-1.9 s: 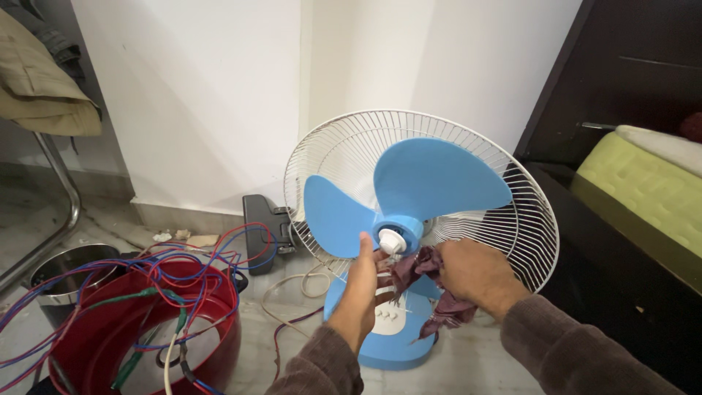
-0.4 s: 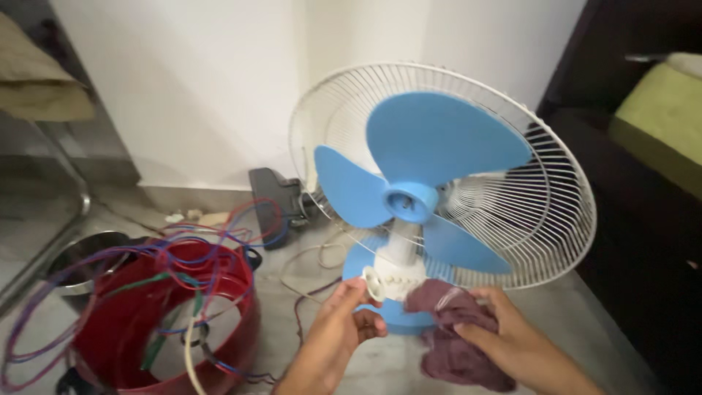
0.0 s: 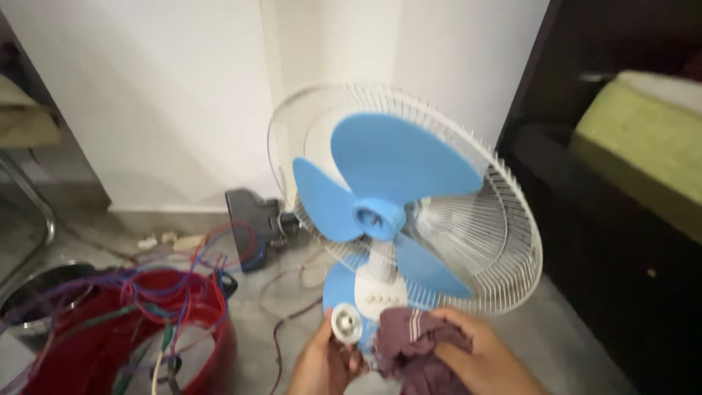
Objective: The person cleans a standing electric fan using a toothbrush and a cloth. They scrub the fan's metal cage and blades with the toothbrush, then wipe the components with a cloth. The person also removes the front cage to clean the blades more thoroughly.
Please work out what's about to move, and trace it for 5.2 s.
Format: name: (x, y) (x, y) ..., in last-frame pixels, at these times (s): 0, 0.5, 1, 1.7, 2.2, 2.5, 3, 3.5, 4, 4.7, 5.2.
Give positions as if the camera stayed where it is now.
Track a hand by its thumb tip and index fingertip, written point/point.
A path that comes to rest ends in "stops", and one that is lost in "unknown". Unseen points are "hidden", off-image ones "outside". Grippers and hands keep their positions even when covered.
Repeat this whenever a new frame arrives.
maroon cloth: (417, 351) (415, 334) (419, 331) (432, 331) (372, 349) (388, 369) (405, 346) (417, 333) (410, 379) (409, 368) (424, 379)
white plastic fan blade cap: (347, 323) (356, 318) (367, 311) (370, 320) (344, 312) (330, 308) (345, 324) (377, 299) (392, 325) (388, 318) (406, 360)
left hand: (329, 313)/(351, 323) (335, 306)/(360, 312) (344, 307)/(367, 306) (355, 312)/(377, 300) (343, 315)/(367, 327) (312, 297)/(347, 316) (338, 313)/(361, 343) (372, 283)/(392, 307) (382, 302)/(400, 316) (379, 304)/(391, 313) (414, 375)/(419, 307)
right hand: (435, 347)/(423, 327) (433, 332)/(425, 300) (435, 322)/(426, 300) (455, 310)/(427, 293) outside/(372, 351) (402, 363)/(387, 332) (411, 382)/(398, 344) (426, 372)/(421, 331) (415, 357)/(402, 320) (408, 347)/(400, 325) (414, 324)/(400, 305)

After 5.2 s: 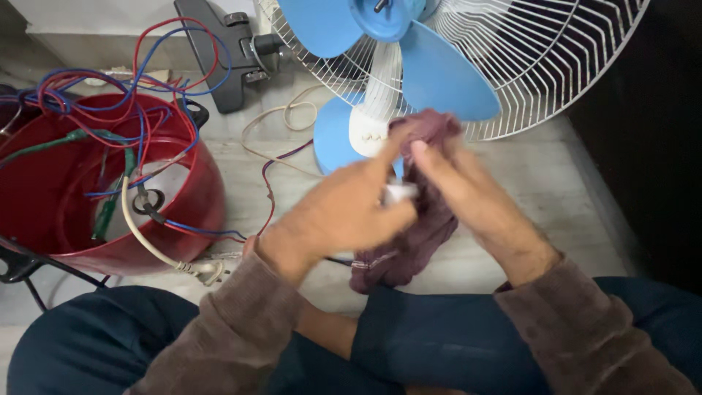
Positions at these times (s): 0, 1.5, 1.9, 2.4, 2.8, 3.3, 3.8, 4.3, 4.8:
maroon cloth: (419, 214) (383, 168) (397, 207) (390, 208) (397, 216) (417, 237) (415, 233) (414, 236) (405, 232)
white plastic fan blade cap: (399, 193) hidden (359, 166) (372, 160) (383, 156) (343, 130) (395, 172) (397, 174) (388, 163)
left hand: (408, 208)/(423, 132) (345, 135)/(384, 169) (339, 131)/(372, 173) (365, 138)/(383, 142) (365, 137)/(400, 171) (350, 135)/(348, 129) (400, 185)/(389, 164) (402, 181)/(394, 164) (392, 172)/(377, 148)
right hand: (415, 149)/(399, 132) (407, 201)/(392, 162) (460, 136)/(436, 116) (388, 194)/(393, 152) (406, 162)/(398, 130) (436, 163)/(433, 152) (423, 162)/(415, 153) (420, 168)/(411, 156) (414, 158)/(409, 158)

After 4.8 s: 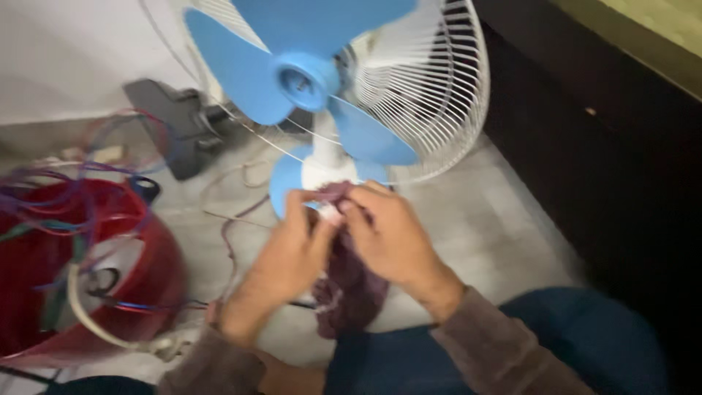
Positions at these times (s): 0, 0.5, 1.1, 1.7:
maroon cloth: (349, 272) (372, 275) (363, 273) (354, 277)
right hand: (346, 207)/(343, 207) (357, 204)/(351, 192) (351, 203)/(342, 194) (351, 205)/(345, 193)

